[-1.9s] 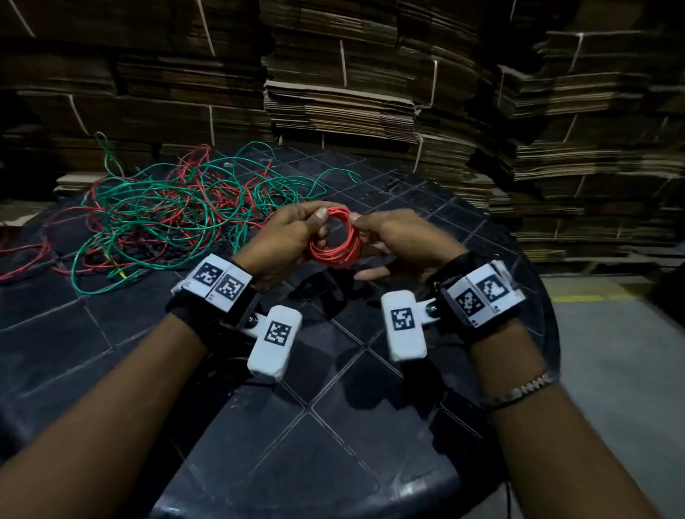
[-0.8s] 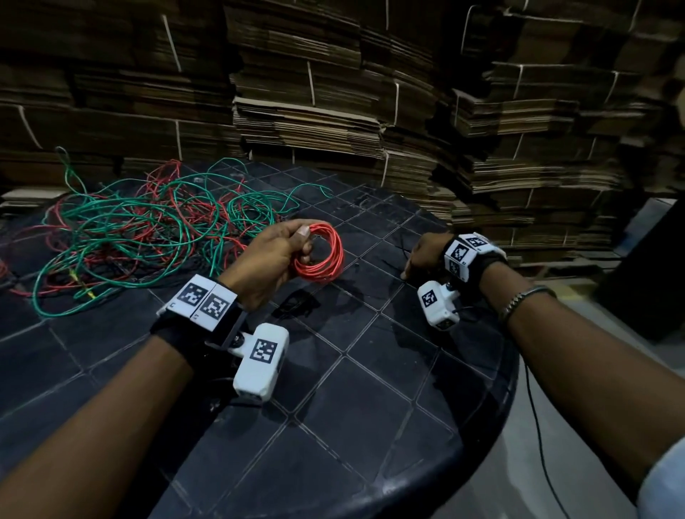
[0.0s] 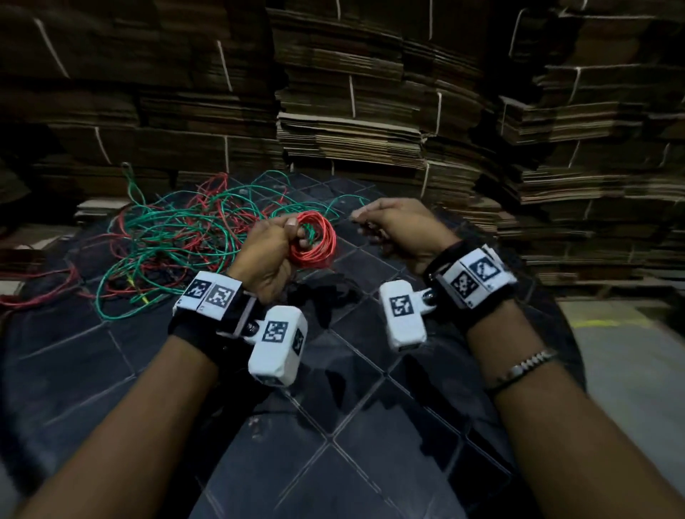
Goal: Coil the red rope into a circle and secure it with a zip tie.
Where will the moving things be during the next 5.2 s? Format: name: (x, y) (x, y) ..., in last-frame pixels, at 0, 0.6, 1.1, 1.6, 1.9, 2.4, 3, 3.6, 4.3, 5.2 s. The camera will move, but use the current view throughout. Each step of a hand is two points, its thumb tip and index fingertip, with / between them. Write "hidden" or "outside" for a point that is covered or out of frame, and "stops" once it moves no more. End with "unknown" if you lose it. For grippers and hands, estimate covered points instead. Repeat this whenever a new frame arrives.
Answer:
coiled red rope: (314, 240) (309, 239) (328, 233) (327, 239) (325, 243) (313, 242) (320, 249) (330, 257) stops
black zip tie: (348, 219) hidden hidden (334, 250) (333, 243) (313, 211) (336, 232) (342, 229) (346, 237) (351, 232)
left hand: (295, 221)/(307, 224) (294, 218)/(304, 208) (317, 227)/(327, 217) (320, 228)/(329, 216) (321, 228)/(308, 200) (301, 224)/(304, 212) (311, 230)/(317, 216) (326, 237)/(334, 223) (330, 242)/(338, 226) (329, 239)/(342, 225)
right hand: (353, 217)/(355, 218) (325, 246)/(329, 255) (327, 242)/(323, 248) (329, 237)/(323, 239) (328, 235)/(325, 239) (332, 234)/(325, 227) (356, 227)/(346, 238) (354, 227)/(348, 242) (353, 235)/(358, 244) (357, 230)/(364, 243)

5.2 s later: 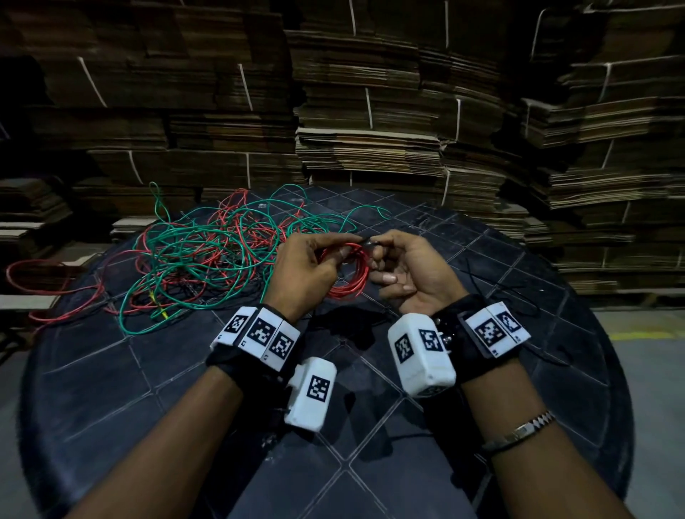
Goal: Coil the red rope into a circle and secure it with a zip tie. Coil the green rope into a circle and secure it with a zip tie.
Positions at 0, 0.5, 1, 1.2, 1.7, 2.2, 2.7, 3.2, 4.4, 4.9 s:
coiled red rope: (348, 271) (349, 270) (349, 270) (357, 270) (373, 298) (352, 282) (366, 292) (363, 288) (362, 268) (468, 229)
black zip tie: (366, 243) (367, 249) (362, 236) (369, 234) (403, 236) (372, 234) (392, 229) (395, 219) (361, 236) hidden
left hand: (344, 250)/(357, 237) (346, 251)/(359, 238) (345, 250)/(356, 233) (354, 252)/(364, 226) (374, 276)/(388, 263) (349, 260)/(361, 246) (364, 271)/(372, 257) (360, 268)/(366, 256) (365, 264)/(345, 244) (406, 293)/(411, 286)
right hand: (372, 241)/(379, 254) (371, 250)/(376, 260) (369, 237)/(374, 229) (375, 230)/(377, 224) (413, 215)/(417, 211) (373, 240)/(373, 238) (380, 242)/(384, 245) (384, 233)/(386, 234) (376, 273)/(377, 266) (484, 238)/(487, 239)

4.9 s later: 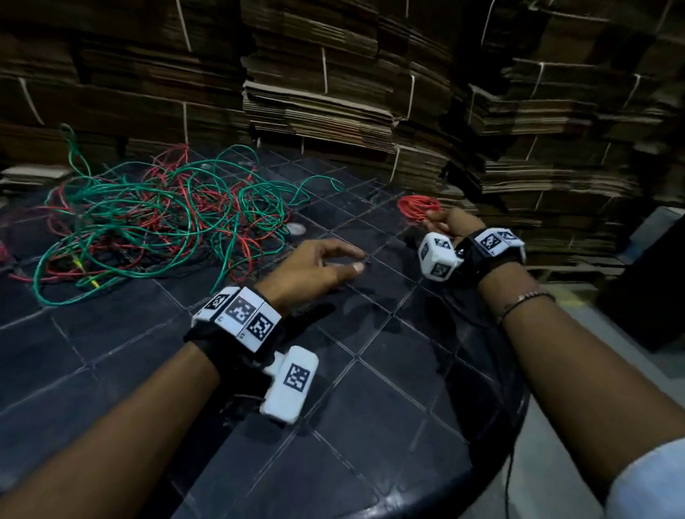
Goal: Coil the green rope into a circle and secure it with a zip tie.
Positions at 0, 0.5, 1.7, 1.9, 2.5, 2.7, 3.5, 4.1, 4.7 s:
coiled red rope: (418, 208) (444, 235) stops
green rope: (155, 219) (155, 219) (150, 210) (157, 210) (154, 211) (153, 210) (170, 210) (167, 215) (162, 217)
loose tangled red rope: (171, 205) (171, 205) (160, 198) stops
left hand: (362, 265)/(366, 259) (342, 258)/(345, 256) (267, 197)/(265, 201) (296, 193)/(291, 219) (285, 227)/(276, 220) (284, 235)/(285, 216) (269, 179)/(276, 193) (294, 218)/(292, 213) (283, 187)/(281, 187)
right hand: (431, 216)/(434, 217) (462, 242)/(460, 241) (340, 196)/(336, 199) (322, 209)/(318, 211) (295, 229)/(295, 239) (304, 215)/(303, 213) (385, 175)/(380, 174) (347, 199)/(348, 194) (310, 222)/(310, 208)

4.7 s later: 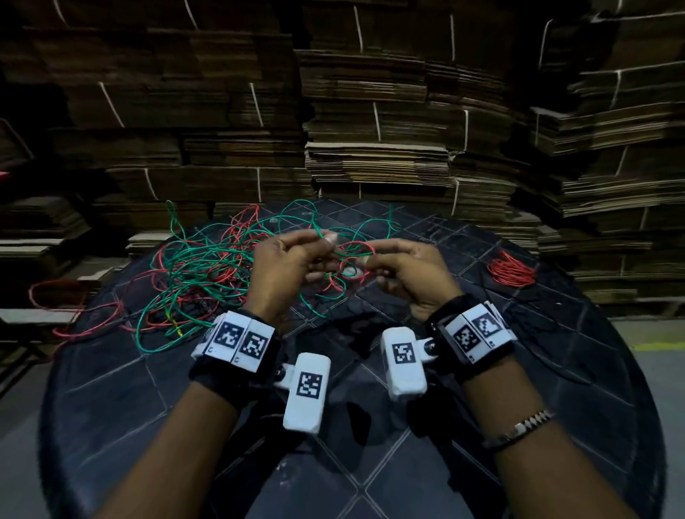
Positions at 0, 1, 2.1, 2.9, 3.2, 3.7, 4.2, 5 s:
green rope: (230, 273) (236, 273) (249, 275) (237, 274) (244, 273) (244, 274) (237, 273) (259, 276)
loose tangled red rope: (232, 258) (239, 270) stops
left hand: (335, 237)/(334, 237) (306, 231)/(301, 228) (374, 262)/(381, 305) (352, 233)/(345, 256) (352, 239)/(352, 269) (395, 263)/(387, 300) (355, 248)/(331, 249) (393, 276)/(386, 312)
right hand: (364, 268)/(364, 254) (346, 264)/(344, 294) (448, 213)/(456, 204) (360, 257)/(353, 272) (408, 214)/(402, 214) (442, 233)/(424, 220) (355, 255)/(335, 268) (438, 226)/(421, 214)

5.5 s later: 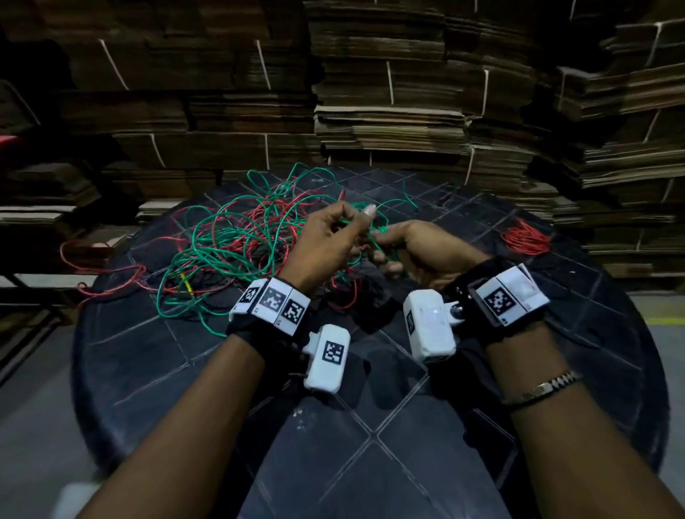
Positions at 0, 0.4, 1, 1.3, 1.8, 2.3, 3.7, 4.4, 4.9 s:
green rope: (262, 241) (271, 247) (299, 241) (299, 234) (306, 236) (291, 234) (365, 219) (365, 211) (365, 224)
loose tangled red rope: (257, 230) (257, 230) (291, 189) (283, 177) (290, 180) (267, 176) (259, 192) (255, 200) (261, 201)
left hand: (370, 209)/(361, 231) (352, 202)/(353, 220) (367, 214)/(369, 248) (376, 216)/(372, 252) (399, 237)/(381, 286) (343, 195)/(365, 192) (343, 198)/(329, 181) (306, 177)/(309, 204) (324, 182)/(293, 165)
right hand: (374, 234)/(362, 245) (376, 205)/(383, 242) (456, 194)/(430, 187) (454, 184)/(451, 164) (437, 190)/(429, 170) (378, 241)/(380, 247) (423, 193)/(399, 199) (458, 174)/(446, 184) (421, 199)/(409, 205)

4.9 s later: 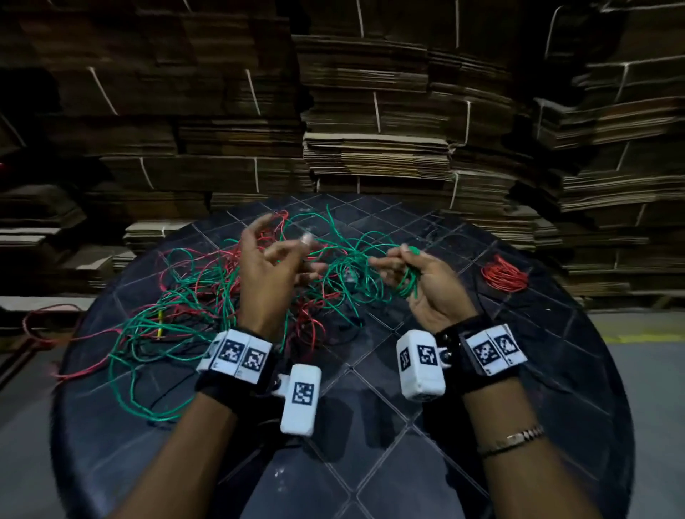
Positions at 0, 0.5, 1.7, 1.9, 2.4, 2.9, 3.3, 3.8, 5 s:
green rope: (348, 273) (350, 282) (346, 285) (362, 272) (366, 272) (354, 279) (350, 275) (369, 275) (346, 290)
left hand: (308, 236)/(278, 218) (329, 252)/(339, 261) (321, 241)/(334, 268) (339, 246)/(341, 279) (370, 293)/(372, 296) (332, 259)/(330, 253) (331, 260)/(329, 254) (341, 258)/(339, 285) (328, 250)/(333, 266)
right hand: (402, 247)/(390, 254) (371, 259)/(376, 276) (345, 266)/(358, 302) (400, 227)/(400, 254) (427, 234)/(412, 217) (349, 294)/(342, 296) (339, 292)/(357, 323) (410, 224)/(413, 260) (335, 270)/(339, 323)

